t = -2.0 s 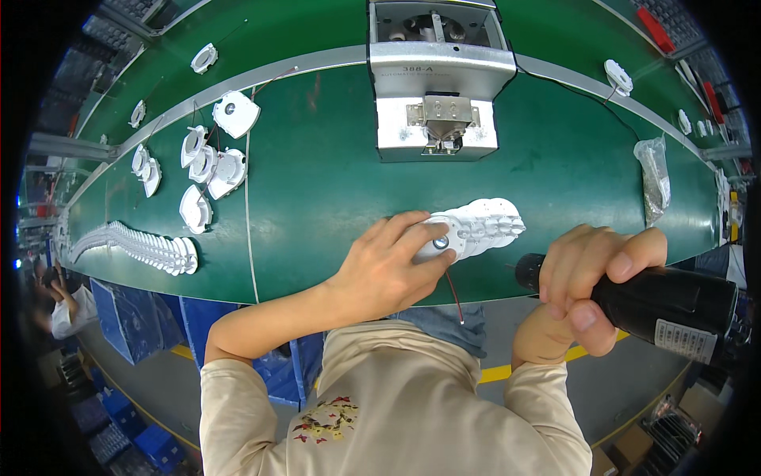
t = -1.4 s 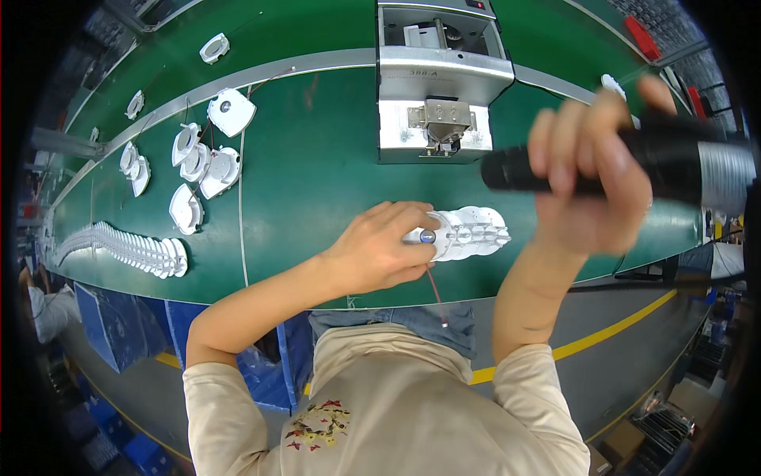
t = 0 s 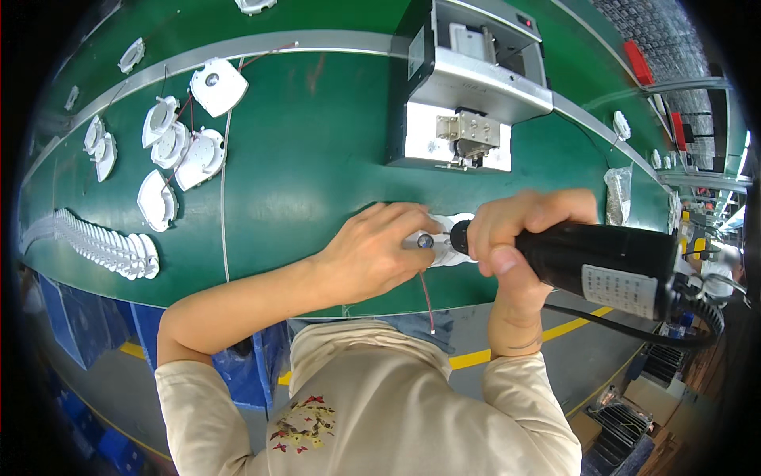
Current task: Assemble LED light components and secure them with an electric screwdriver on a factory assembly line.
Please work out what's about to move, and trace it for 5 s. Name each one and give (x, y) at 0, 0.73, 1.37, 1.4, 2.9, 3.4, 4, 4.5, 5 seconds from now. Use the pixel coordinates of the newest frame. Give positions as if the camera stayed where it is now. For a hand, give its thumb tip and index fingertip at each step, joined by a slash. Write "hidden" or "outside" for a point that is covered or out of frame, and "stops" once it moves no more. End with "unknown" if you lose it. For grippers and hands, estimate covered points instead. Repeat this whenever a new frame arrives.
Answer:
black electric screwdriver: (571, 256) (601, 194) (558, 309) (560, 300) (621, 312) (623, 324) (644, 242) (619, 116) (574, 240)
white LED housing with wire: (422, 240) (424, 240) (427, 241) (426, 241) outside stops
white LED housing with wire: (254, 4) (254, 4) hidden hidden (255, 102) (446, 257) (447, 245) (425, 242) (420, 242)
left hand: (418, 267)/(420, 262) (417, 265)/(424, 257) (407, 272)/(426, 260) (405, 273)/(424, 259) (234, 135)/(278, 50) (414, 275)/(433, 264) (422, 268)/(438, 261) (408, 267)/(421, 259) (412, 271)/(424, 264)
right hand: (490, 253)/(536, 212) (565, 184)/(604, 128) (487, 295)/(542, 262) (487, 292)/(541, 257) (580, 309)/(610, 275) (562, 330)/(602, 285) (623, 238)/(661, 171) (572, 100)/(597, 52) (511, 236)/(557, 189)

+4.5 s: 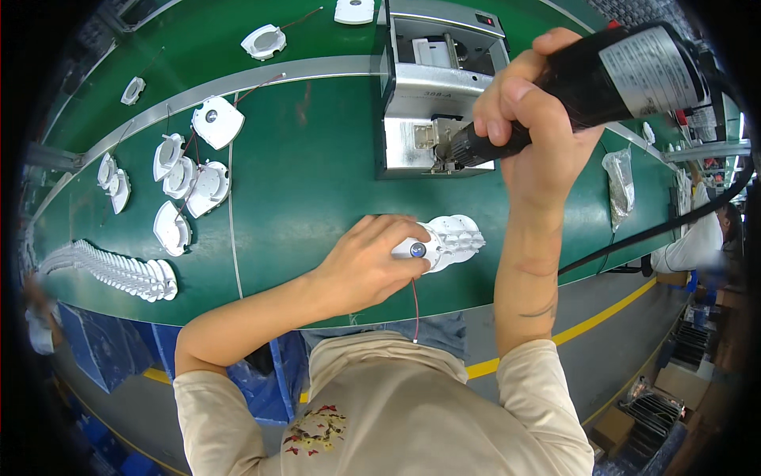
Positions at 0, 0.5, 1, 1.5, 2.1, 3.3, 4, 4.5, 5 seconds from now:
black electric screwdriver: (577, 93) (549, 225) (575, 201) (571, 175) (546, 312) (615, 266) (607, 289) (598, 288) (608, 295)
white LED housing with wire: (416, 248) (411, 248) (414, 248) (410, 250) (413, 251) (450, 1) stops
white LED housing with wire: (264, 42) (264, 42) (264, 42) (264, 42) (264, 42) (433, 13) (179, 87) (321, 257) (339, 246)
white LED housing with wire: (133, 90) (133, 90) (133, 90) (133, 90) (133, 90) (133, 90) (149, 139) stops
left hand: (409, 275)/(419, 266) (412, 278)/(423, 270) (413, 276)/(425, 269) (410, 277)/(422, 270) (405, 282)/(424, 270) (414, 28)/(425, 20) (179, 99)/(179, 85) (321, 245)/(341, 201) (306, 258)/(325, 239)
right hand: (524, 87)/(544, 34) (486, 230)/(527, 178) (533, 200)/(568, 124) (524, 171)/(558, 109) (463, 297)/(512, 270) (552, 276)/(594, 236) (544, 294)/(587, 252) (538, 300)/(581, 249) (549, 302)/(587, 250)

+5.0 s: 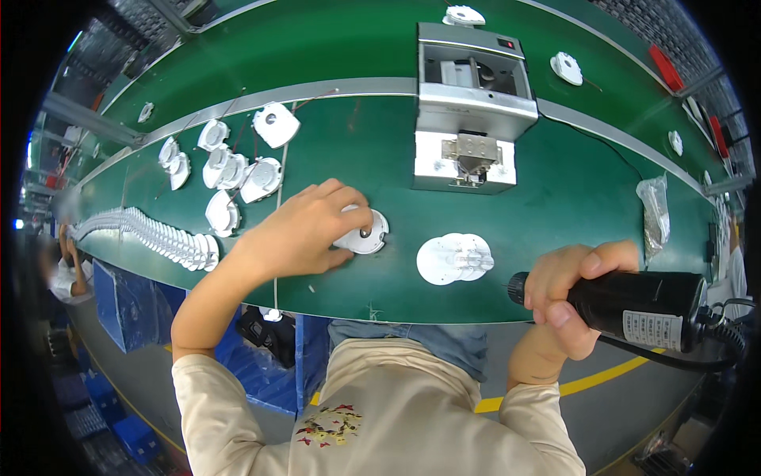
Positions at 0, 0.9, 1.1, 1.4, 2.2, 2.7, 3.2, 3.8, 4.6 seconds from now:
black electric screwdriver: (612, 303) (615, 292) (610, 259) (606, 187) (544, 203) (531, 223) (582, 122) (533, 254) (598, 270)
white LED housing with wire: (361, 231) (440, 255) (443, 255) (436, 246) (419, 239) (418, 239) (425, 241) (423, 244) (373, 213)
left hand: (340, 251)/(359, 235) (430, 290)/(446, 275) (440, 289)/(449, 276) (433, 282)/(441, 271) (434, 278)/(443, 270) (433, 279)/(440, 270) (428, 282)/(443, 268) (436, 276)/(440, 268) (382, 258)/(396, 235)
right hand: (549, 305)/(593, 256) (554, 298)/(604, 246) (553, 269)/(600, 205) (588, 183)/(616, 91) (512, 203)/(559, 152) (466, 228)/(512, 191) (546, 105)/(572, 46) (487, 258)/(541, 216) (574, 288)/(630, 233)

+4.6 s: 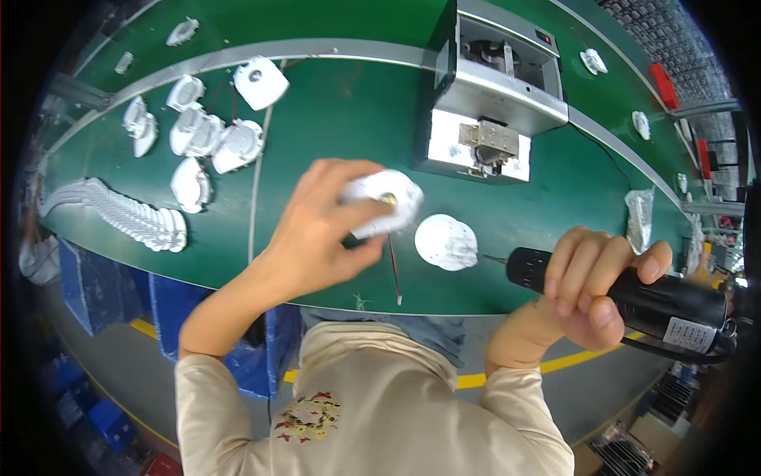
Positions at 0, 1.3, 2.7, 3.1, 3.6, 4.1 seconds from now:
black electric screwdriver: (621, 295) (631, 297) (626, 315) (628, 300) (652, 200) (607, 116)
white LED housing with wire: (383, 202) (569, 67) stops
white LED housing with wire: (182, 32) hidden (446, 244) (449, 251) (429, 256) (431, 256)
left hand: (375, 246)/(395, 223) (258, 12)/(239, 2) (418, 260)/(446, 259) (419, 271)/(444, 268) (414, 281)/(430, 273) (422, 280)/(434, 273)
right hand: (596, 309)/(653, 266) (587, 301)/(638, 264) (579, 319)/(624, 279) (585, 304)/(631, 260) (652, 187)/(681, 118) (573, 94)/(589, 52)

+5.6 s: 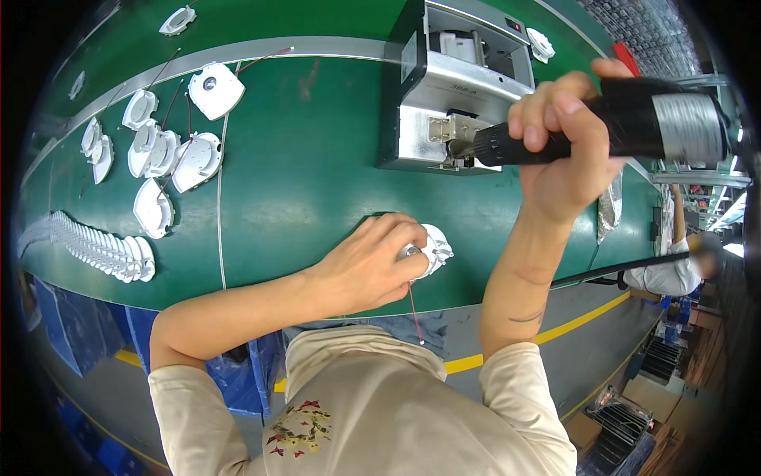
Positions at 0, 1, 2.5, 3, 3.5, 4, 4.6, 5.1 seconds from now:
black electric screwdriver: (601, 129) (539, 322) (606, 315) (609, 316) (604, 318) (611, 317) (633, 241) (602, 128)
white LED housing with wire: (413, 251) (421, 253) (554, 58) stops
white LED housing with wire: (177, 20) hidden outside (292, 152) (349, 242) (433, 263) (434, 256) (426, 253)
left hand: (399, 279)/(415, 266) (411, 285)/(417, 273) (272, 5)/outside (314, 151)/(280, 112) (322, 259)/(338, 240) (402, 279)/(426, 266) (408, 280)/(425, 269) (408, 280)/(422, 270)
right hand: (574, 100)/(606, 54) (474, 312)/(538, 283) (550, 323)/(600, 281) (557, 325)/(597, 284) (551, 322)/(602, 270) (555, 321)/(604, 269) (639, 257)/(680, 182) (586, 108)/(602, 47)

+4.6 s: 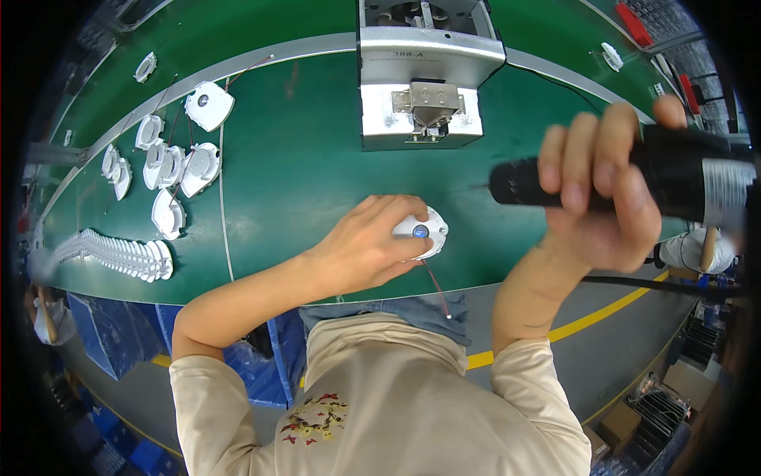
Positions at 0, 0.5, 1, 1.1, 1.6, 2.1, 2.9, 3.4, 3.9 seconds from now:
black electric screwdriver: (624, 181) (557, 54) (548, 181) (538, 198) (518, 211) (573, 72) (511, 201) (529, 204) (609, 218)
white LED housing with wire: (417, 232) (414, 233) (415, 235) (416, 236) (416, 235) (405, 208) (406, 209) (398, 207) (324, 8)
round white plastic mounting plate: (432, 233) (427, 232) (425, 234) (426, 233) (427, 233) (417, 207) (419, 209) (412, 206) (332, 13)
left hand: (408, 262)/(422, 249) (406, 262)/(417, 251) (413, 265)/(416, 253) (416, 265)/(419, 253) (409, 264)/(420, 253) (396, 238)/(413, 220) (398, 238)/(413, 225) (385, 245)/(405, 223) (309, 49)/(296, 21)
right hand: (637, 202)/(669, 92) (519, 32)/outside (514, 188)/(569, 120) (500, 215)/(557, 152) (457, 227)/(510, 175) (555, 43)/outside (464, 211)/(518, 158) (486, 233)/(531, 162) (548, 239)/(602, 186)

